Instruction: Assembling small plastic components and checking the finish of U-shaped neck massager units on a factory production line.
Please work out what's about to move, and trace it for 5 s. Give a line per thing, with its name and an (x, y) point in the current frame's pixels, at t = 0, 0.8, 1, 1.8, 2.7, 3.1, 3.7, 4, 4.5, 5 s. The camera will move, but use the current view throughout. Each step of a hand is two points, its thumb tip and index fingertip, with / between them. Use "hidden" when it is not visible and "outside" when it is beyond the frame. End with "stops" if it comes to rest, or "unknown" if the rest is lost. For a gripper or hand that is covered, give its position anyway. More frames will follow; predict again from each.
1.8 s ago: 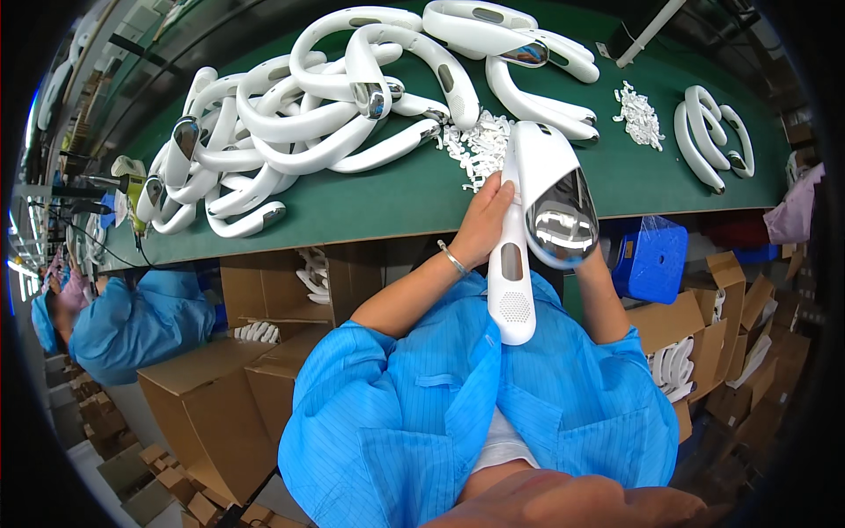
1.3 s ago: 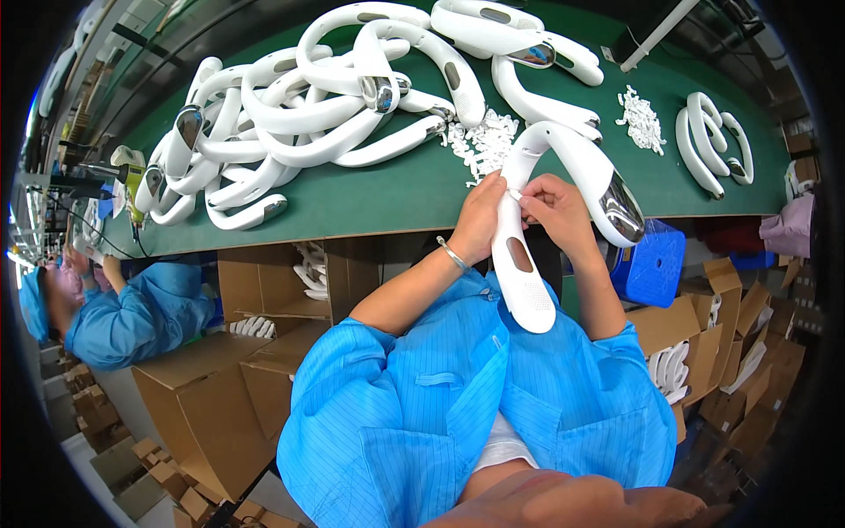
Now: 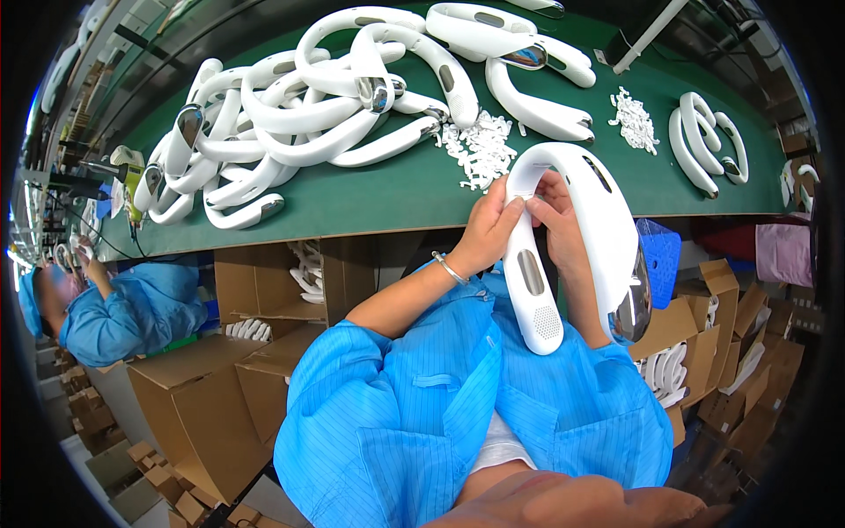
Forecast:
white U-shaped neck massager: (544, 158) (463, 117) (462, 105) (522, 69) (591, 143) (581, 161) (575, 174) (572, 174) (579, 186) (589, 197)
white U-shaped neck massager: (533, 5) (533, 5) outside (683, 91) (666, 97) stops
small white plastic cover: hidden hidden hidden hidden (640, 147) (595, 167) (585, 173) (601, 182) hidden hidden
left hand: (519, 201)/(526, 183) (498, 148)/(497, 151) (487, 139)/(484, 135) (533, 135)/(531, 124) (586, 160)/(581, 145) (581, 178)/(581, 150) (580, 192)/(582, 151) (576, 175)/(579, 157) (582, 203)/(581, 165) (588, 205)/(592, 175)
right hand: (533, 198)/(532, 185) (581, 28)/(587, 11) (572, 13)/outside (702, 145)/(706, 123) (644, 153)/(644, 133) (600, 175)/(595, 161) (593, 181)/(598, 174) (600, 190)/(603, 177) (589, 196)/(597, 177) (587, 207)/(591, 178)

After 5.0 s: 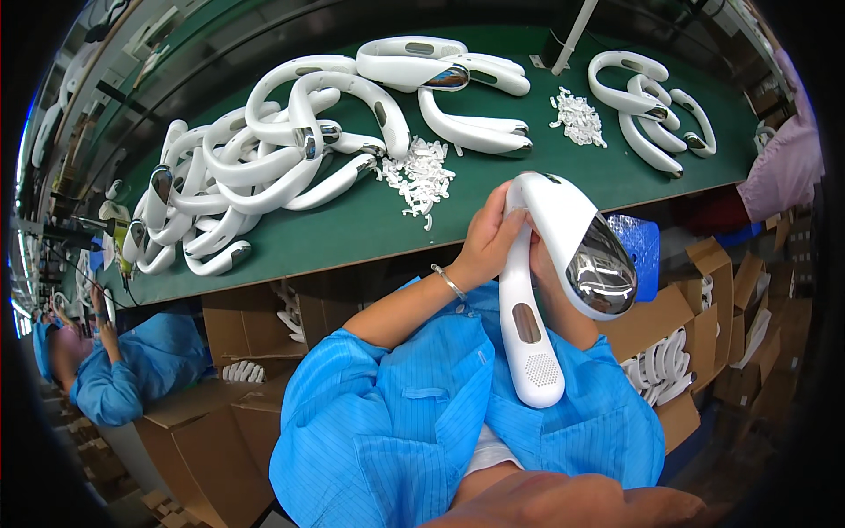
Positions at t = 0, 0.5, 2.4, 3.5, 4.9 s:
white U-shaped neck massager: (528, 205) (525, 203) (702, 109) stops
white U-shaped neck massager: (611, 87) (611, 87) (611, 87) (495, 117) (502, 168)
left hand: (521, 214)/(525, 183) (523, 215)/(527, 186) (440, 190)/(433, 178) (522, 137)/(520, 132) (522, 165)/(519, 155)
right hand: (530, 215)/(533, 185) (532, 209)/(521, 176) (648, 131)/(646, 123) (600, 146)/(598, 139) (542, 169)/(537, 151)

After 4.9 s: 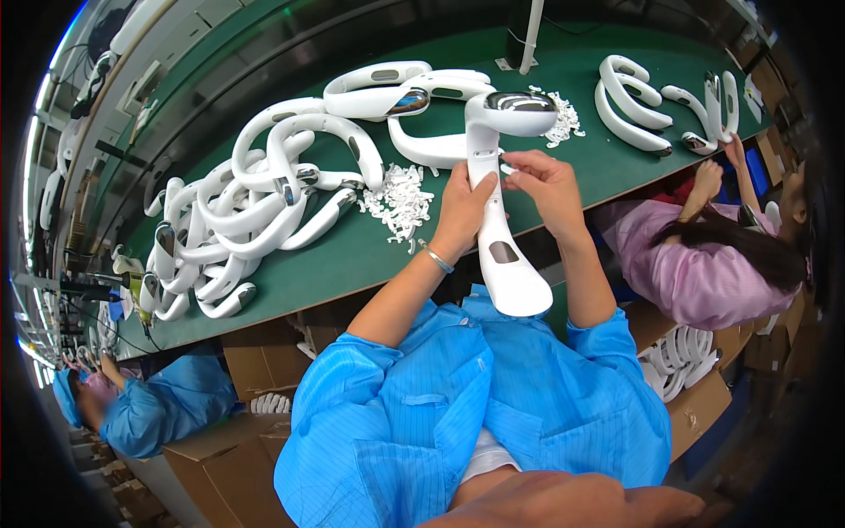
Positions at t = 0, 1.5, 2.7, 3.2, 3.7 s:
white U-shaped neck massager: (485, 178) (492, 200) (491, 202) (494, 191) (411, 203)
small white plastic cover: (507, 169) (497, 192) hidden hidden hidden
left hand: (494, 176)/(491, 165) (504, 198)/(498, 181) (483, 188)/(499, 191) (484, 196)/(494, 186) (422, 211)/(423, 198)
right hand: (515, 176)/(507, 158) (513, 196)/(513, 185) (503, 191)/(494, 183) (503, 177)/(492, 174) (436, 184)/(432, 174)

